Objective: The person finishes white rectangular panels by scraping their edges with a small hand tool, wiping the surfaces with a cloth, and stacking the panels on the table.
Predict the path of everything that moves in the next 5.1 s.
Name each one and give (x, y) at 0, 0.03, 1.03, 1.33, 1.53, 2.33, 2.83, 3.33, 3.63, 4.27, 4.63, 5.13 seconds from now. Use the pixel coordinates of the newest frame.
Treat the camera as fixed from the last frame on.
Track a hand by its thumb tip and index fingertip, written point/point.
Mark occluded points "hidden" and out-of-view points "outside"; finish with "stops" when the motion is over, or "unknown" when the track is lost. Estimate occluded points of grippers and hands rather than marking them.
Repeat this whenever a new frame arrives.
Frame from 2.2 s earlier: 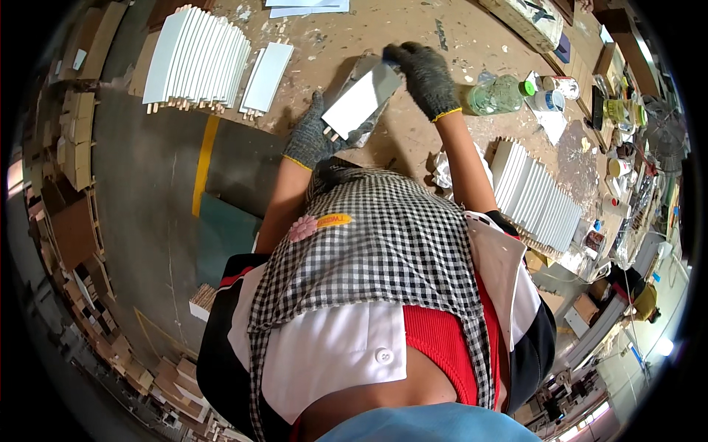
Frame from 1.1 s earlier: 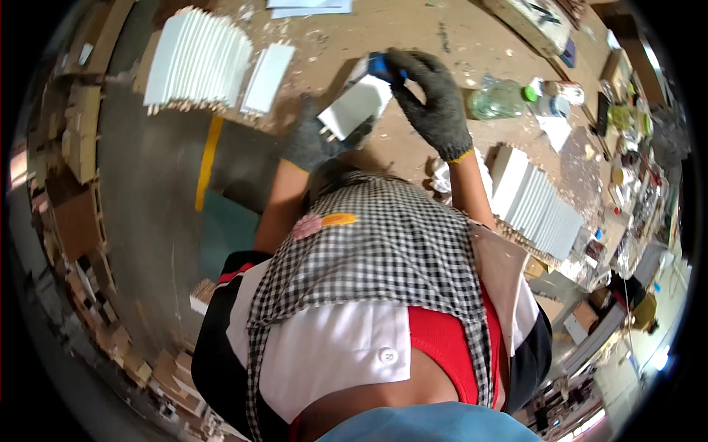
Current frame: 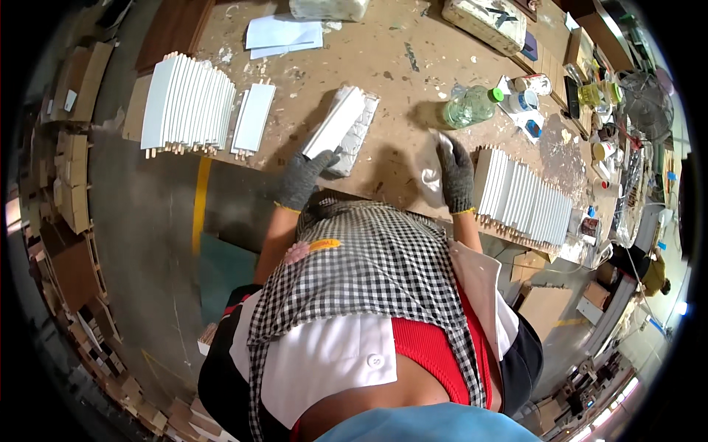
white cloth: (433, 168) (423, 156) (381, 97) (297, 144) (374, 104) (411, 102) (392, 101) (343, 202) (384, 169) (358, 182) (464, 211) (499, 231)
white panel pair with pegs: (334, 124) (333, 123) (350, 116) (357, 107) (358, 121) (351, 128) (350, 127) (355, 130) (367, 124) (279, 105) (273, 116) (274, 130)
left hand: (327, 150)/(328, 134) (327, 151)/(327, 133) (335, 154)/(327, 147) (338, 157)/(332, 139) (333, 158)/(332, 127) (330, 173)/(320, 133) (342, 165)/(315, 133) (318, 159)/(306, 138) (356, 159)/(337, 120) (283, 120)/(252, 101) (290, 131)/(259, 108) (495, 209)/(488, 195)
right hand: (433, 149)/(430, 136) (432, 133)/(429, 122) (385, 72)/(386, 70) (307, 152)/(309, 137) (378, 78)/(380, 73) (431, 69)/(429, 69) (392, 82)/(399, 79) (355, 210)/(346, 203) (404, 163)/(394, 151) (380, 182)/(375, 168) (451, 223)/(469, 203) (481, 237)/(490, 221)

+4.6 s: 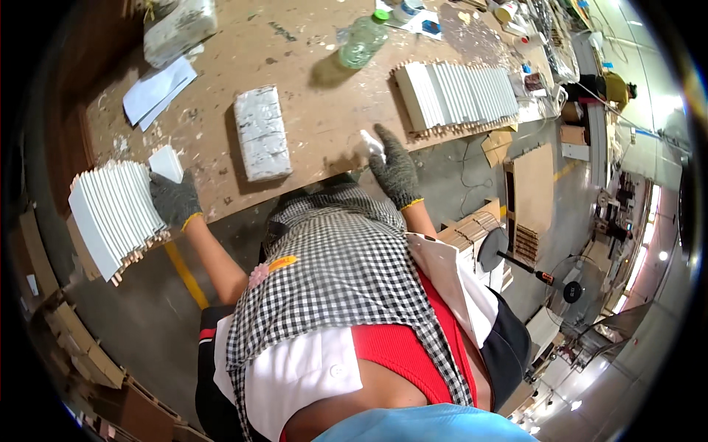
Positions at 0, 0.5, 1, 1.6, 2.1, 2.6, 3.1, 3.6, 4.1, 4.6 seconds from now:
white cloth: (373, 145) (408, 140) (444, 128) (231, 161) (222, 149) (216, 124) (271, 72) (206, 172) (268, 66) (261, 87)
white panel pair with pegs: (167, 168) (171, 185) stops
white panel pair with pegs: hidden (405, 93) (351, 109) (244, 120) (241, 123) (240, 141) (237, 128) (234, 127) (240, 139) (243, 140)
left hand: (187, 172)/(150, 175) (408, 116)/(394, 106) (338, 118)/(342, 117) (268, 161)/(238, 151) (258, 168)/(229, 155) (262, 162)/(223, 156) (250, 157)/(221, 153) (240, 175)/(233, 166) (255, 182)/(240, 160) (262, 171)/(220, 163)
right hand: (371, 156)/(377, 128) (408, 150)/(408, 131) (453, 113)/(443, 114) (247, 166)/(235, 149) (236, 149)/(235, 141) (234, 138)/(219, 126) (259, 54)/(265, 51) (232, 180)/(210, 171) (268, 43)/(273, 43) (250, 85)/(261, 78)

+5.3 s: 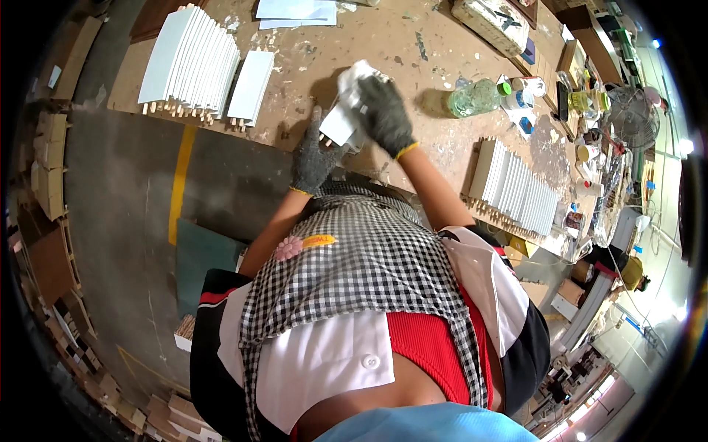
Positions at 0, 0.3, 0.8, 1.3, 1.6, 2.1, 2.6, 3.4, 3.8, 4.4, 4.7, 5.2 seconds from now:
small blue scraper: (525, 125) (525, 125) (525, 125) (525, 125) (523, 126) (429, 87) (392, 75) (400, 87) (400, 101) (416, 104) (406, 105) (407, 99)
white cloth: (356, 84) (385, 73) (422, 99) (428, 140) stops
white panel pair with pegs: (345, 117) (348, 108) (355, 114) (346, 113) (343, 113) (347, 111) (349, 112) (352, 109) (350, 107) (346, 104) (349, 102) (340, 109)
left hand: (345, 147)/(318, 109) (340, 147)/(318, 115) (343, 145)/(330, 115) (338, 146)/(318, 119) (331, 144)/(312, 112) (327, 139)/(316, 106) (329, 140)/(319, 108) (332, 137)/(321, 105) (331, 136)/(319, 105) (275, 113)/(260, 97) (331, 133)/(323, 101) (308, 120)/(319, 119)
right hand: (353, 110)/(356, 89) (387, 89)/(389, 83) (423, 90)/(422, 92) (522, 128)/(526, 127) (523, 124)/(524, 120) (428, 99)/(426, 79) (407, 80)/(385, 61) (409, 101)/(403, 80) (411, 113)/(409, 94) (420, 113)/(421, 97) (408, 113)/(412, 100) (406, 109)/(413, 91)

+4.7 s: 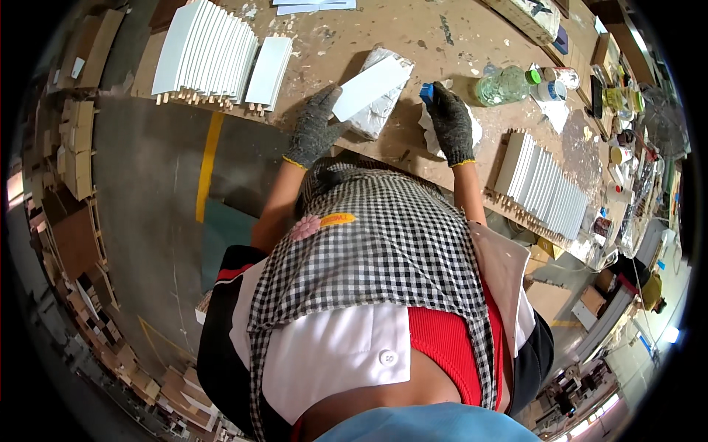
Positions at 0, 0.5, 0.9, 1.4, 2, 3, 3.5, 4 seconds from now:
small blue scraper: (427, 92) (428, 85) (385, 98) (394, 89) (432, 102) (561, 119) stops
white cloth: (434, 133) (434, 133) (434, 133) (434, 133) (434, 133) (434, 133) (459, 106) (484, 126)
white panel pair with pegs: (368, 88) (360, 96) (358, 93) (353, 92) (278, 69) (269, 60) stops
white panel pair with pegs: hidden hidden hidden hidden hidden (513, 156) (497, 139) (376, 80)
left hand: (349, 119)/(339, 87) (326, 106)/(338, 105) (329, 107)/(340, 106) (324, 107)/(334, 105) (282, 107)/(265, 76) (497, 186)/(500, 157) (485, 171)/(484, 151) (345, 104)/(349, 91)
right hand: (429, 100)/(434, 87) (427, 95)/(436, 77) (403, 102)/(392, 85) (410, 100)/(400, 80) (435, 116)/(442, 95) (543, 118)/(540, 117) (455, 117)/(455, 101) (480, 124)/(479, 113)

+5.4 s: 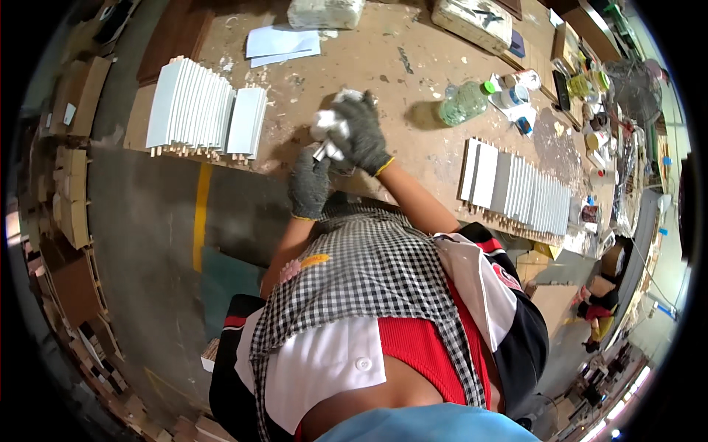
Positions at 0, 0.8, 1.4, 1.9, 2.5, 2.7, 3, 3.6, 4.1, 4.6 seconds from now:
white cloth: (331, 125) (386, 88) (417, 106) (402, 191) (448, 238) (450, 236) (465, 224) (349, 106) (320, 125) (398, 83)
white panel pair with pegs: (329, 141) (352, 131) (308, 120) (246, 111) (239, 118) stops
white panel pair with pegs: (485, 175) (485, 175) (485, 175) (485, 175) (483, 168) (475, 164) (456, 159) (331, 129) (336, 114) (330, 126)
white panel pair with pegs: (469, 169) (469, 169) (469, 169) (469, 169) (469, 169) (473, 153) (464, 154) (433, 157) stops
left hand: (325, 157)/(320, 146) (345, 166)/(314, 130) (311, 154)/(281, 131) (275, 132)/(244, 121) (475, 208)/(477, 187) (457, 199)/(459, 178) (432, 188)/(437, 164) (331, 166)/(316, 139) (335, 166)/(318, 138) (315, 163)/(330, 144)
right hand: (327, 131)/(333, 112) (376, 109)/(384, 102) (414, 108)/(417, 110) (406, 196)/(404, 193) (453, 246)/(450, 246) (455, 242)/(451, 242) (468, 226)/(471, 217) (346, 142)/(350, 123) (321, 141)/(327, 131) (405, 79)/(402, 83)

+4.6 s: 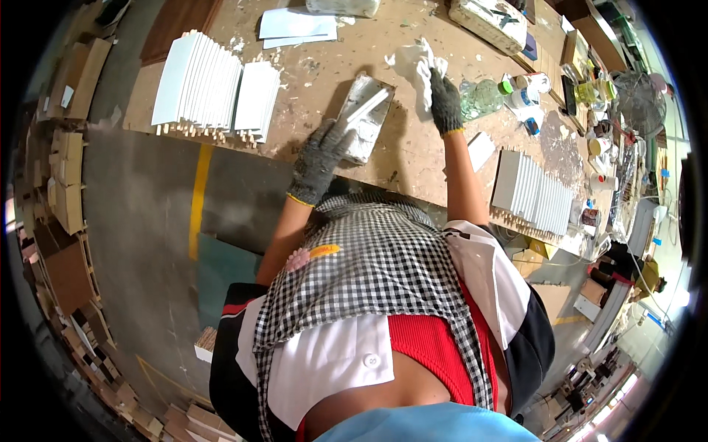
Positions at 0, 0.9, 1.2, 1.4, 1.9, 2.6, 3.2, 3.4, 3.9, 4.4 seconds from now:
white cloth: (424, 75) (417, 99) (341, 130) (445, 104) (478, 170) (522, 219) (354, 121) (408, 71) (470, 165) (470, 165)
white panel pair with pegs: (361, 114) (358, 132) (355, 132) (335, 119) (260, 93) stops
white panel pair with pegs: (479, 151) (479, 151) (479, 151) (479, 151) (479, 151) (500, 171) (408, 111) (396, 119) (416, 117) (434, 114)
left hand: (333, 150)/(352, 132) (349, 161)/(313, 124) (347, 154)/(332, 128) (328, 148)/(304, 121) (282, 117)/(239, 111) (450, 174)/(454, 140) (353, 150)/(344, 127) (362, 151)/(339, 118) (359, 152)/(339, 120) (353, 147)/(336, 117)
right hand: (432, 73)/(426, 76) (414, 100)/(417, 103) (364, 146)/(359, 128) (448, 104)/(447, 104) (493, 186)/(487, 180) (513, 225)/(523, 219) (361, 146)/(360, 126) (402, 89)/(407, 83) (487, 157)/(485, 152) (528, 127)/(532, 123)

